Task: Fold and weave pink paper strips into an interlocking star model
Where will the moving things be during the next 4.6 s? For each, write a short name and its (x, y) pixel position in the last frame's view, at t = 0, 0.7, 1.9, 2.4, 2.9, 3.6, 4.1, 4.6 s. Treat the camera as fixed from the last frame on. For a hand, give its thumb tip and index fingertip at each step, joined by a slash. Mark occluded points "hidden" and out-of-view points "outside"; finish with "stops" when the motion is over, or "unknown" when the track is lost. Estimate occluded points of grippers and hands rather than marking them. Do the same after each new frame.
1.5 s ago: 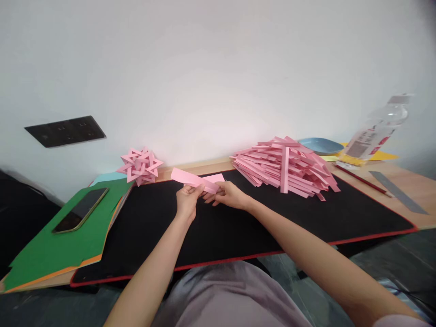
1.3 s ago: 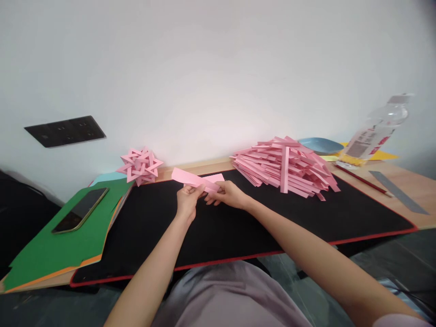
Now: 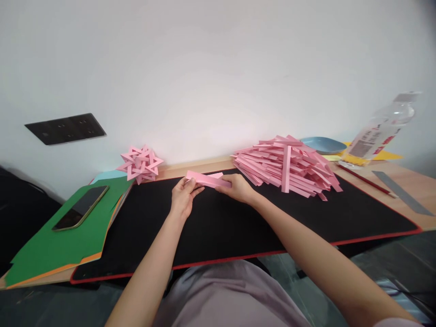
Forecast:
pink paper strip: (208, 181) (223, 196) stops
left hand: (197, 178)/(194, 179) (209, 184)/(208, 186) stops
right hand: (217, 189)/(219, 188) (215, 200)/(212, 203) (210, 195)/(212, 199) stops

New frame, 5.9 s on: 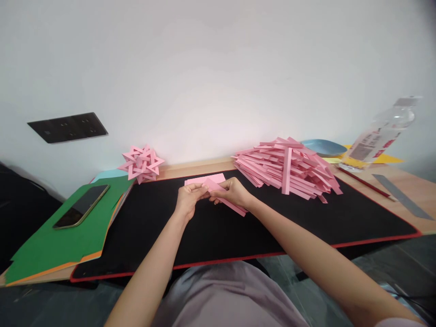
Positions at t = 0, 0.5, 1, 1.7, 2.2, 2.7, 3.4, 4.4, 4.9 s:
pink paper strip: (224, 196) (224, 196) (225, 197) (227, 198) (231, 200) (231, 200) (214, 189) (217, 191) (218, 192)
left hand: (211, 187)/(209, 186) (210, 186)/(209, 187) (210, 186)/(208, 187) (214, 191)/(209, 189) (215, 196)/(213, 195) (212, 192)/(214, 193) (207, 183)/(205, 187) (211, 187)/(208, 190) (214, 188)/(210, 191)
right hand: (211, 195)/(211, 198) (208, 192)/(212, 198) (208, 192)/(213, 199) (212, 198)/(214, 200) (217, 201)/(221, 205) (218, 201)/(221, 205) (213, 201)/(214, 201) (211, 196)/(211, 198) (210, 195)/(209, 198)

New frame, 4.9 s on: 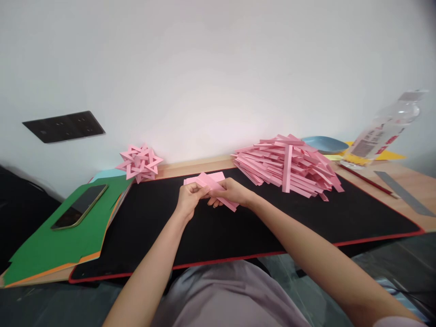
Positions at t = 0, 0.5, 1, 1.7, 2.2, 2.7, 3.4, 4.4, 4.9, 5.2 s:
pink paper strip: (217, 191) (210, 186) (209, 186) (204, 182) (201, 181) (199, 181) (196, 182) (214, 199) (214, 181) (216, 184)
left hand: (213, 187)/(208, 190) (207, 183)/(203, 186) (212, 188)/(207, 192) (206, 182)/(203, 187) (200, 179)/(198, 183) (191, 175)/(193, 182) (186, 174)/(190, 181) (218, 192)/(216, 199) (199, 180)/(199, 182) (199, 183)/(200, 187)
right hand: (209, 194)/(208, 197) (211, 197)/(207, 196) (211, 196)/(209, 197) (211, 195)/(210, 197) (214, 196)/(209, 196) (215, 199)/(210, 197) (218, 198)/(208, 194) (220, 179)/(222, 178) (230, 169)/(230, 169) (236, 168)/(233, 165)

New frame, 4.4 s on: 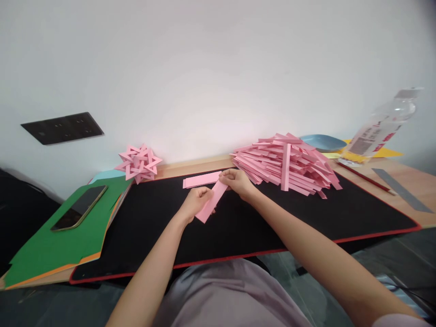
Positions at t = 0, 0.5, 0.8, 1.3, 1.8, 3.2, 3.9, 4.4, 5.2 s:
pink paper strip: (213, 199) (213, 181) (215, 183) (210, 194) (211, 186) (211, 185) (215, 186) (216, 189) (219, 192)
left hand: (217, 191)/(215, 199) (198, 180)/(198, 182) (198, 183)/(199, 187) (206, 186)/(205, 186) (206, 185)/(202, 177) (208, 186)/(205, 179) (203, 181)/(204, 181) (204, 181)/(204, 180) (207, 184)/(205, 181)
right hand: (219, 179)/(220, 178) (229, 168)/(228, 168) (235, 168)/(232, 165) (209, 194)/(208, 190) (209, 195)/(208, 186) (210, 192)/(213, 192) (210, 191)/(213, 182) (208, 195)/(209, 190) (207, 193)/(210, 195)

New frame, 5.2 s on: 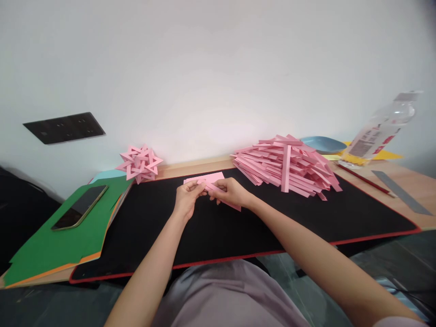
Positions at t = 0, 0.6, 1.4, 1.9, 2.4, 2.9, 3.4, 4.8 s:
pink paper strip: (219, 193) (219, 192) (218, 191) (218, 191) (218, 191) (220, 193) (221, 194) (206, 184)
left hand: (208, 184)/(206, 182) (208, 183)/(207, 183) (208, 184)/(208, 184) (209, 185)/(208, 185) (209, 186)/(207, 186) (210, 187)/(208, 188) (214, 189)/(211, 191) (202, 180)/(200, 180)

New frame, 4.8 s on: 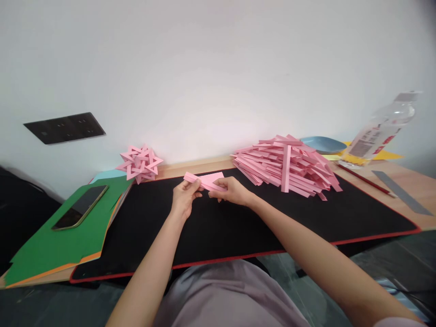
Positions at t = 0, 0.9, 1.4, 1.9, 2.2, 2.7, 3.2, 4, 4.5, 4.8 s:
pink paper strip: (206, 183) (200, 181) (200, 180) (199, 182) (202, 181) (201, 182) (200, 183) (202, 180) (201, 179) (198, 178)
right hand: (209, 195)/(212, 195) (209, 192)/(213, 182) (210, 191)/(212, 184) (209, 195)/(212, 186) (209, 190)/(212, 183) (210, 191)/(210, 183) (212, 194)/(207, 187) (212, 190)/(212, 185) stops

